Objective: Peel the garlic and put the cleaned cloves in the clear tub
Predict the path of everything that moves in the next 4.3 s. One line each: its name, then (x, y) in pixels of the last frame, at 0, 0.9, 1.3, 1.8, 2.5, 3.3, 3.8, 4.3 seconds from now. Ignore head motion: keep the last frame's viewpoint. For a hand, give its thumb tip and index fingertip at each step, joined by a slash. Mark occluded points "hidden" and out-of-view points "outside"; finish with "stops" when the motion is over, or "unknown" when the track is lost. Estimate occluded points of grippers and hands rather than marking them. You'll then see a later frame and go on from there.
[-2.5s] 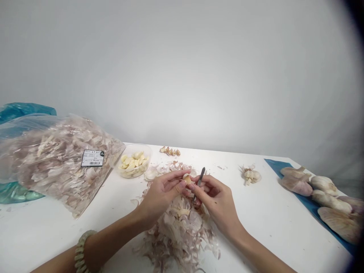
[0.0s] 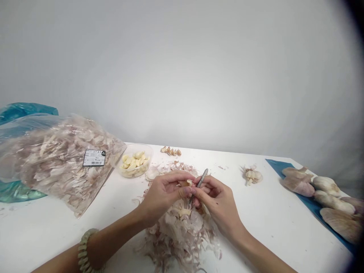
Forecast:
metal tweezers: (198, 186) (200, 184) (200, 184) (215, 182) (214, 185) (213, 189) (215, 190) (215, 192)
left hand: (194, 189)/(196, 179) (192, 188)/(193, 182) (190, 189)/(192, 183) (192, 190)/(192, 183) (191, 190)/(192, 181) (191, 190)/(192, 182) (188, 186)/(189, 183) (190, 187)/(186, 181)
right hand: (190, 190)/(193, 185) (191, 187)/(194, 184) (194, 185)/(196, 184) (208, 183)/(204, 180) (206, 188)/(201, 183) (205, 190)/(202, 189) (205, 191)/(203, 190) (204, 193)/(202, 192)

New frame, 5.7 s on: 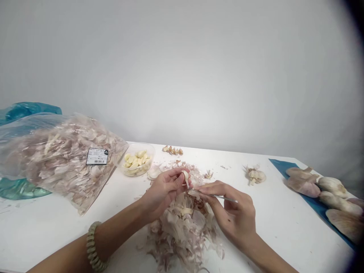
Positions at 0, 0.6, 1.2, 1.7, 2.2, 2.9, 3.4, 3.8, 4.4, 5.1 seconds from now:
garlic clove: (185, 177) (179, 171) (171, 165) (179, 171) (180, 173) (188, 181) (186, 182) (186, 182) (188, 183) (189, 184)
metal tweezers: (214, 196) (209, 202) (210, 202) (213, 176) (216, 175) (215, 193) (215, 194) (215, 198) (218, 197) (217, 189)
left hand: (187, 175)/(190, 175) (180, 166)/(184, 171) (172, 161)/(174, 165) (179, 168)/(182, 172) (181, 168)/(185, 172) (192, 187)/(188, 176) (193, 189)/(188, 179) stops
right hand: (206, 195)/(200, 195) (202, 200)/(193, 202) (202, 201)/(192, 202) (207, 178)/(205, 176) (208, 178)/(207, 174) (207, 193)/(203, 189) (206, 194)/(202, 189) (209, 194)/(200, 193) (210, 195)/(202, 194) (208, 190)/(203, 188)

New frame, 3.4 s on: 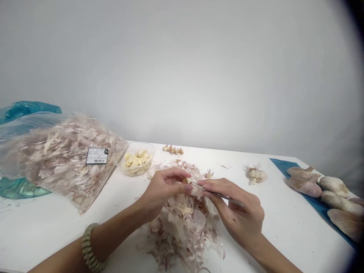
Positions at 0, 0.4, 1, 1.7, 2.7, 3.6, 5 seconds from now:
left hand: (194, 188)/(189, 178) (195, 188)/(191, 178) (194, 187)/(191, 180) (193, 187)/(190, 180) (195, 186)/(192, 180) (194, 184)/(190, 179) (191, 180)/(194, 177)
right hand: (207, 193)/(203, 189) (210, 194)/(201, 193) (211, 194)/(203, 194) (209, 190)/(204, 187) (209, 189)/(205, 188) (208, 189)/(206, 187) (208, 186)/(203, 187)

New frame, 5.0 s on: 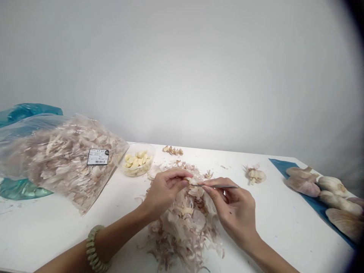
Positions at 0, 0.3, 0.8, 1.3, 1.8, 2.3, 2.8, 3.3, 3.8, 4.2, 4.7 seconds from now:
garlic clove: (191, 180) (190, 181) (188, 184) (185, 180) (180, 173) (174, 165) (187, 184) (188, 187) (189, 186) (176, 171) (178, 173)
metal tweezers: (218, 187) (219, 182) (221, 183) (218, 184) (221, 185) (226, 177) (219, 170) (215, 172) (216, 173) (211, 173) (208, 176)
left hand: (191, 180)/(193, 177) (193, 185)/(195, 178) (195, 189)/(191, 181) (193, 186)/(185, 177) (183, 170)/(182, 167) (174, 164)/(174, 161) (190, 183)/(194, 182) (195, 192)/(190, 185) (196, 194)/(192, 184) (182, 172)/(178, 167) (180, 170)/(179, 166)
right hand: (207, 186)/(202, 187) (208, 184)/(205, 184) (209, 184)/(206, 186) (209, 185)/(206, 186) (211, 185)/(208, 185) (216, 177)/(215, 177) (212, 170)/(212, 173) (209, 173)/(208, 175) (209, 173)/(209, 174) (204, 174)/(206, 179) (201, 176)/(203, 182)

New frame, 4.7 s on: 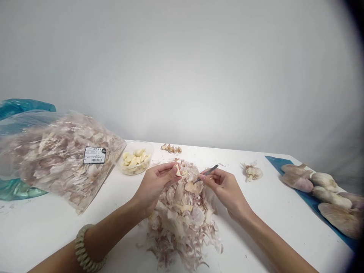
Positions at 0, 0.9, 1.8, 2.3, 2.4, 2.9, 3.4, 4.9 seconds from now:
garlic clove: (177, 171) (178, 169) (191, 181) stops
metal tweezers: (206, 174) (204, 173) (218, 175) (218, 178) (218, 179) (219, 181) (215, 174) (211, 176)
left hand: (179, 167)/(178, 164) (176, 165)/(180, 165) (191, 182)/(192, 175) (192, 182)/(194, 175) (193, 182)/(195, 176) (192, 181)/(193, 176) (193, 180)/(194, 174) (193, 182)/(191, 176)
right hand: (200, 174)/(202, 180) (206, 172)/(204, 174) (208, 178)/(208, 173) (208, 181)/(207, 176) (209, 181)/(207, 177) (209, 182)/(207, 180) (208, 177)/(207, 172) (206, 175)/(206, 176)

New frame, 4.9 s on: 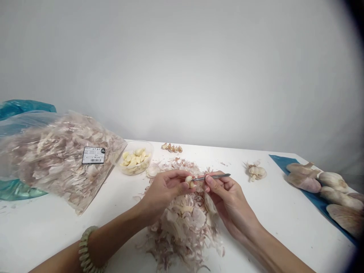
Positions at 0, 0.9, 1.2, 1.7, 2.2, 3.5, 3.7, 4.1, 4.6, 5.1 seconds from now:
garlic clove: (189, 181) (183, 173) (181, 171) (180, 170) (180, 171) (184, 173) (181, 171) (183, 175) (185, 181) (184, 181)
metal tweezers: (212, 177) (208, 179) (207, 180) (209, 179) (213, 176) (212, 171) (210, 172) (219, 174) (217, 182) (217, 185)
left hand: (193, 183)/(191, 176) (185, 170)/(189, 179) (181, 168)/(186, 173) (181, 168)/(186, 170) (182, 169)/(188, 170) (182, 169)/(186, 166) (180, 168)/(183, 164) (186, 175)/(185, 170) (194, 188)/(190, 178) (192, 189)/(191, 177)
right hand: (207, 176)/(206, 177) (204, 179)/(203, 180) (203, 179)/(203, 182) (207, 178)/(207, 179) (216, 172)/(216, 175) (206, 171)/(206, 169) (205, 172)/(205, 170) (210, 176)/(210, 171) (208, 185)/(206, 178) (206, 188)/(204, 181)

